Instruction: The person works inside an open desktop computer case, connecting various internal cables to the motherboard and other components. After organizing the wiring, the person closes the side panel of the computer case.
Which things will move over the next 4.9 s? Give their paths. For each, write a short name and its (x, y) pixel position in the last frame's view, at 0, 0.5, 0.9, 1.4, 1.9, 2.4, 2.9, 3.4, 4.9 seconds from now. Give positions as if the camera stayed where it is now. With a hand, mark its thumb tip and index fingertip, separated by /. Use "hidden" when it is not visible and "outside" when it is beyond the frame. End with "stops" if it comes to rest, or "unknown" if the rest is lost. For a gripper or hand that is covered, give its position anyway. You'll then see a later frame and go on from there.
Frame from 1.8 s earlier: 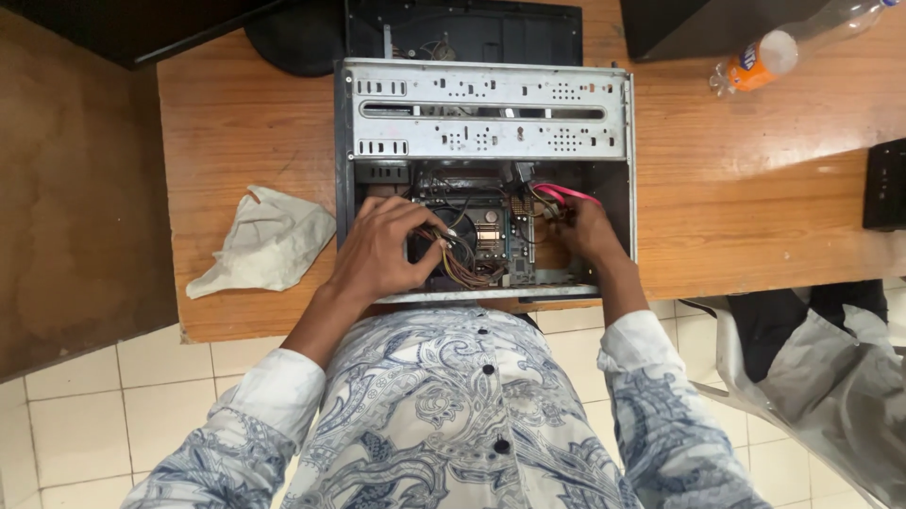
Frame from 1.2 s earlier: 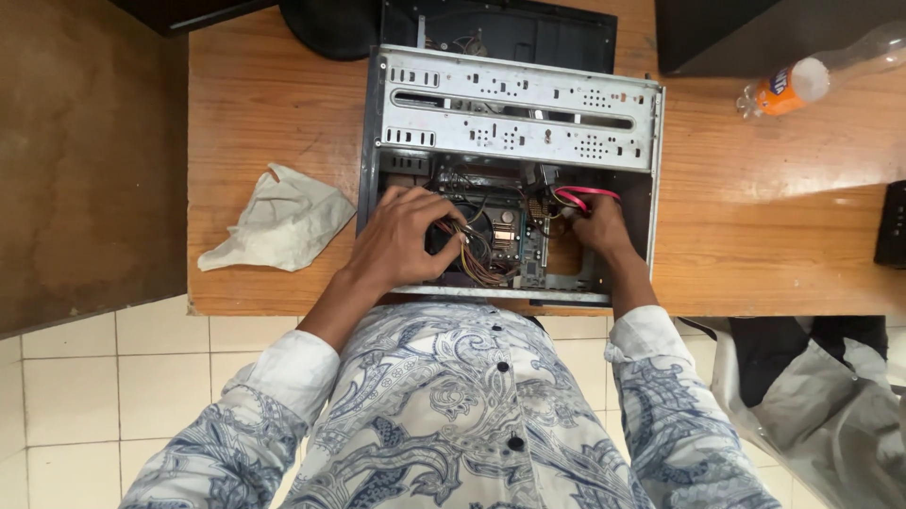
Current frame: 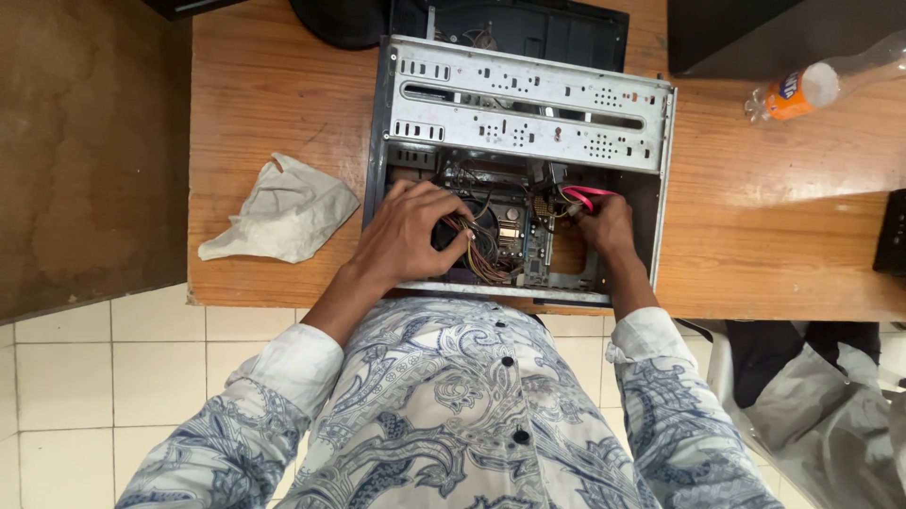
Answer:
open desktop computer case: (518, 174) (518, 174) (518, 174) (518, 174) (518, 174) (518, 174) (520, 189) (521, 195) (527, 176)
off-white cloth: (286, 213) (286, 213) (286, 213) (286, 213) (286, 213) (286, 213) (295, 211) (296, 217) (304, 242)
multicolored power cable bundle: (480, 252) (479, 251) (479, 250) (482, 252) (483, 253) (467, 227) stops
left hand: (465, 237)/(461, 220) (466, 236)/(462, 220) (466, 233)/(462, 219) (467, 236)/(462, 222) (467, 237)/(461, 221) (347, 176)/(318, 146) (259, 201)/(270, 178) (308, 174)/(294, 168) (447, 291)/(410, 294)
right hand: (572, 211)/(583, 206) (571, 212)/(583, 204) (573, 211)/(583, 202) (568, 210)/(580, 200) (573, 212)/(584, 204) (580, 240)/(602, 218) (651, 222)/(674, 206) (632, 221)/(651, 215) outside

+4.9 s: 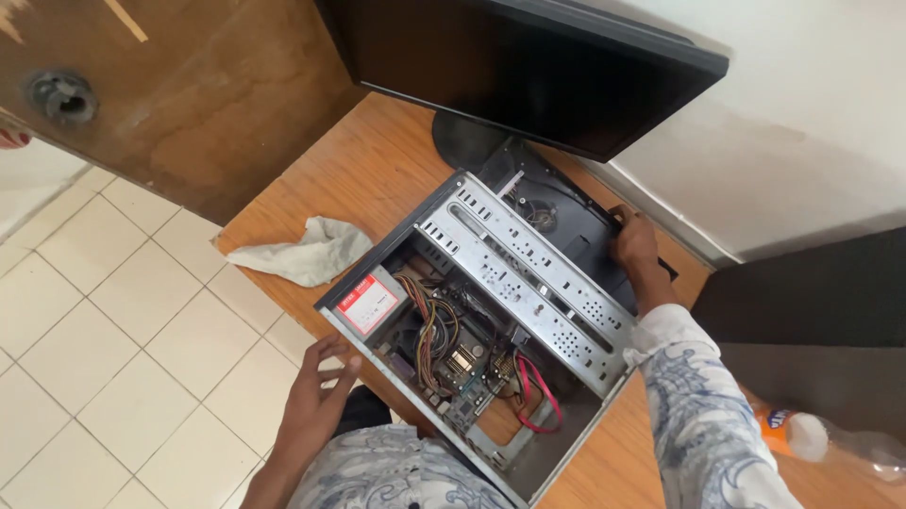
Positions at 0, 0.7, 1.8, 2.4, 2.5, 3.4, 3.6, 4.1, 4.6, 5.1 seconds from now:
open desktop computer case: (486, 332) (488, 335) (480, 354) (467, 350) (470, 351) (472, 323) (479, 319) (474, 328) (485, 319) (476, 322)
black and silver case front panel: (569, 226) (565, 222) (532, 242) (524, 248) (525, 251) (532, 231) (530, 230) (497, 234) (468, 260) (473, 298)
left hand: (354, 360)/(333, 340) (396, 367)/(396, 355) (399, 385)/(399, 375) (394, 396)/(367, 359) (392, 391)/(365, 354) (381, 380)/(380, 362) (386, 374)/(388, 356) (394, 376)/(392, 376) (419, 341)/(419, 340) (435, 320)/(433, 318)
right hand: (615, 236)/(612, 212) (619, 235)/(614, 214) (556, 282)/(573, 249) (544, 291)/(543, 257) (545, 292)/(553, 267) (558, 273)/(562, 228) (558, 282)/(558, 235) (534, 319)/(546, 244) (517, 334)/(529, 264) (485, 382)/(501, 309)

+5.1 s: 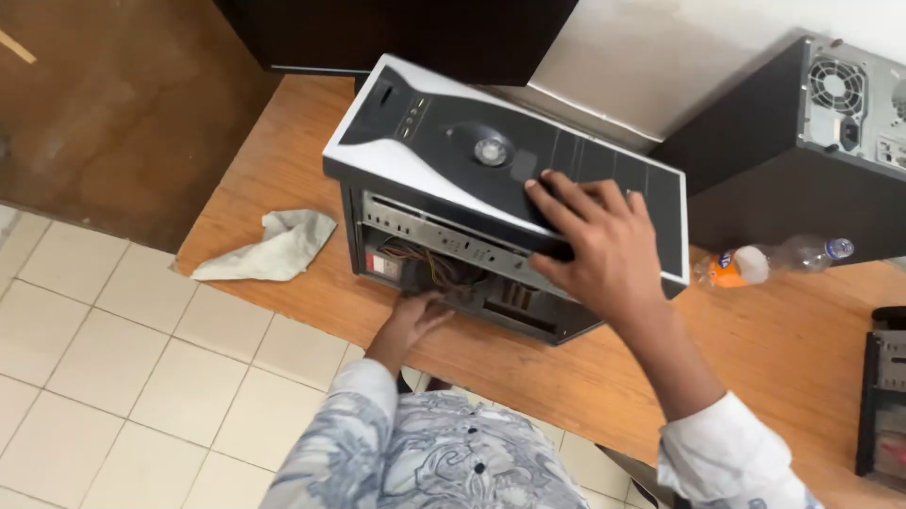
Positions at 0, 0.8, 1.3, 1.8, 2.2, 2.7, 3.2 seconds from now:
open desktop computer case: (488, 254) (500, 242) (501, 245) (498, 242) (498, 238) (506, 246) (511, 249)
black and silver case front panel: (512, 170) (522, 175) (545, 151) (536, 159) (536, 156) (541, 162) (538, 176)
left hand: (437, 293)/(434, 293) (364, 170)/(339, 137) (374, 147)/(356, 112) (379, 145)/(363, 112) (385, 150)/(369, 116) (387, 144)/(383, 125) (360, 158)/(383, 160)
right hand: (537, 261)/(531, 183) (537, 269)/(535, 198) (561, 240)/(550, 183) (542, 242)/(541, 188) (551, 243)/(544, 202) (708, 220)/(739, 208) (688, 239)/(662, 241)

